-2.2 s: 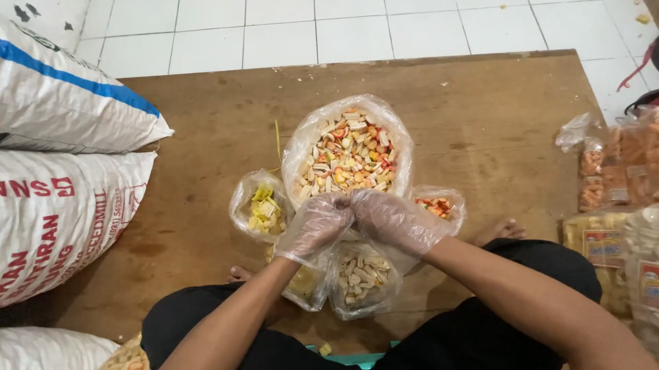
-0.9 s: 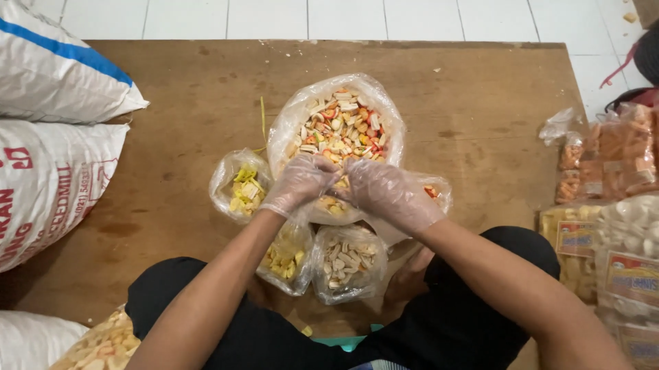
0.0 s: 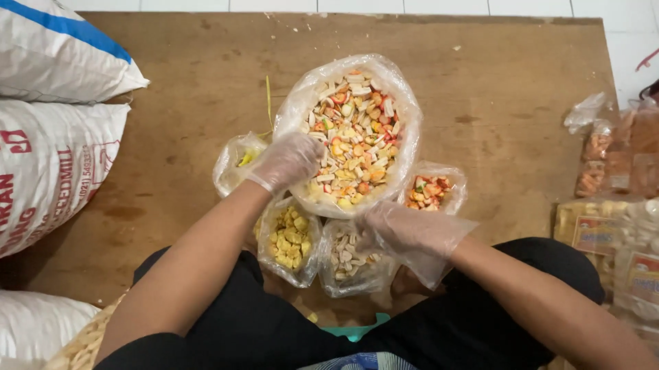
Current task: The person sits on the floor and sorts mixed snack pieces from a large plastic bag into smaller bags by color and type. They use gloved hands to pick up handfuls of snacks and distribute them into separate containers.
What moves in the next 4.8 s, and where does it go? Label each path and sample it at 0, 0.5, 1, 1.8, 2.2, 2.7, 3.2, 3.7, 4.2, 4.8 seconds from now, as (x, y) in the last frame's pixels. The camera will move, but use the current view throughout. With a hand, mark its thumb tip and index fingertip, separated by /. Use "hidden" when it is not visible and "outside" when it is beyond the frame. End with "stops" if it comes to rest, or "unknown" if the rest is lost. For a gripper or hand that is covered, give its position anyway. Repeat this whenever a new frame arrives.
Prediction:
left hand: (307, 164)/(312, 171) (325, 171)/(322, 179) (325, 162)/(325, 171) (326, 171)/(328, 168) (330, 171)/(328, 172) (328, 170)/(328, 174) (331, 177)/(326, 178) (384, 164)/(374, 170) (384, 160)/(380, 166) (378, 144)/(378, 150)
right hand: (356, 243)/(365, 246) (372, 251)/(376, 252) (366, 260)/(372, 264) (358, 256)/(366, 265) (366, 254)/(372, 261) (360, 243)/(365, 255) (361, 232)/(362, 239) (374, 171)/(380, 164) (389, 167)/(384, 164) (369, 150)/(382, 147)

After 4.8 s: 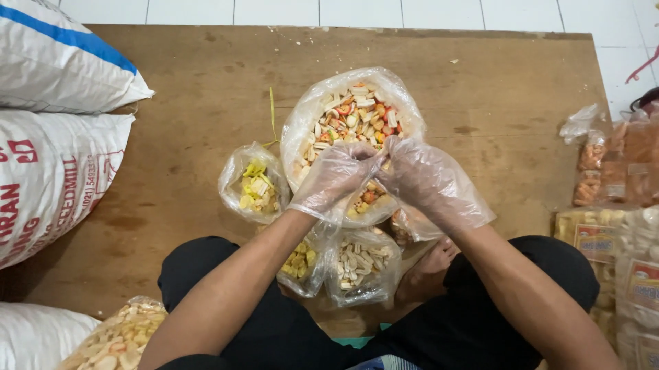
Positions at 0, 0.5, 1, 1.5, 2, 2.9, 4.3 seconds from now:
left hand: (388, 157)/(387, 163) (378, 169)/(378, 181) (378, 178)/(371, 192) (392, 168)/(385, 172) (379, 147)/(374, 139) (290, 95)/(350, 73) (329, 164)/(327, 172)
right hand: (377, 163)/(390, 160) (371, 174)/(380, 175) (373, 182)/(379, 176) (384, 188)/(398, 186) (381, 211)/(392, 205) (317, 208)/(326, 218) (363, 170)/(365, 164)

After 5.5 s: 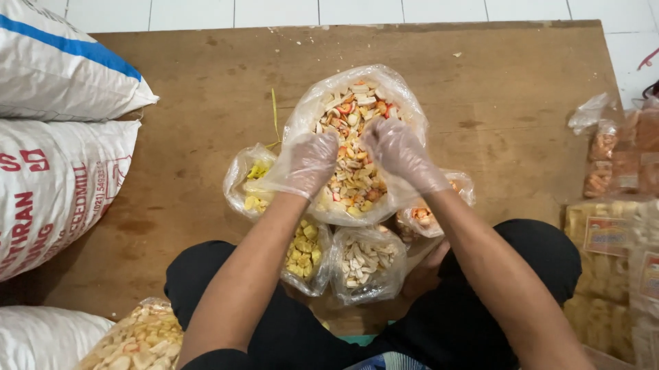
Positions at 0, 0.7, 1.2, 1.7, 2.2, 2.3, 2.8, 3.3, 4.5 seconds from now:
left hand: (329, 155)/(329, 162) (360, 158)/(371, 134) (395, 261)/(399, 261) (389, 293)/(392, 265) (320, 177)/(312, 175) (323, 179)/(318, 179) (318, 168)/(315, 180) (334, 163)/(332, 169) (346, 185)/(351, 188)
right hand: (365, 145)/(369, 147) (384, 261)/(371, 235) (441, 210)/(431, 192) (393, 184)/(393, 169) (374, 160)/(378, 153) (370, 158)/(371, 152) (360, 169)/(372, 169) (378, 182)/(386, 183) (383, 226)/(381, 224)

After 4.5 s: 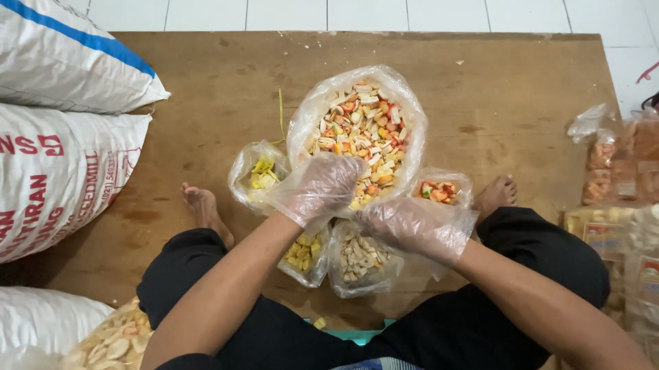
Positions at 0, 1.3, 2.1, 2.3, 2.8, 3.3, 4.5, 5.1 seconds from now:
left hand: (345, 176)/(350, 179) (320, 148)/(322, 143) (334, 174)/(329, 158) (361, 186)/(353, 168) (384, 182)/(385, 172) (323, 164)/(321, 156) (320, 152)/(315, 162) (326, 140)/(299, 140)
right hand: (380, 214)/(378, 213) (384, 208)/(372, 198) (382, 233)/(365, 215) (366, 215)/(366, 186) (377, 186)/(372, 187) (389, 246)/(375, 246) (377, 187)/(380, 194) (380, 169)/(391, 162)

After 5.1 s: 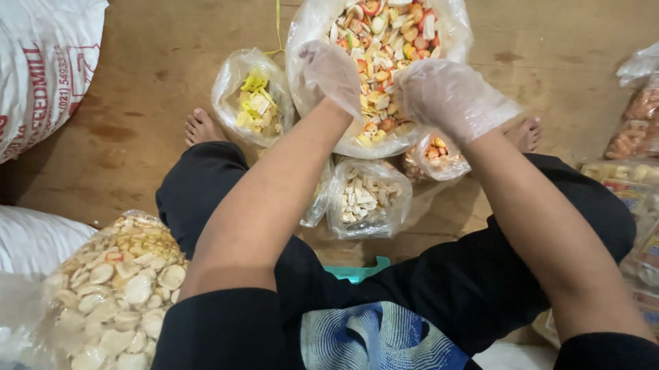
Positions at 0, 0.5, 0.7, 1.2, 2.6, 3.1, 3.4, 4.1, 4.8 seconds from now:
left hand: (338, 52)/(303, 48) (340, 68)/(329, 66) (331, 84)/(328, 80) (350, 51)/(366, 66) (378, 126)/(375, 98) (418, 85)/(405, 81) (339, 70)/(343, 71) (355, 109)/(352, 110) (345, 87)/(345, 102)
right hand: (406, 97)/(420, 89) (393, 85)/(415, 93) (397, 79)/(411, 90) (405, 147)/(386, 144) (389, 150)/(385, 120) (400, 144)/(402, 163) (406, 164)/(393, 154) (380, 97)/(386, 87) (380, 91)/(394, 92)

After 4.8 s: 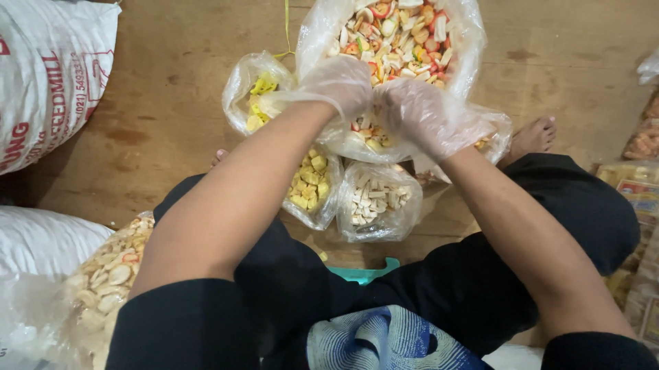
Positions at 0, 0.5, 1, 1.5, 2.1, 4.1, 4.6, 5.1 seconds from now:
pale yellow snack piece: hidden (429, 49) (535, 31) (449, 61) (433, 86) (411, 93) (409, 88) (407, 80)
left hand: (355, 93)/(354, 109) (355, 56)/(362, 65) (245, 77)/(237, 88) (385, 69)/(386, 67) (421, 56)/(405, 77) (382, 66)/(376, 65) (389, 81)/(385, 90) (382, 68)/(367, 68)
right hand: (390, 96)/(404, 96) (428, 48)/(422, 51) (531, 45)/(531, 47) (450, 72)/(446, 84) (431, 91)/(437, 99) (410, 96)/(413, 104) (411, 94)/(419, 99) (411, 86)/(417, 89)

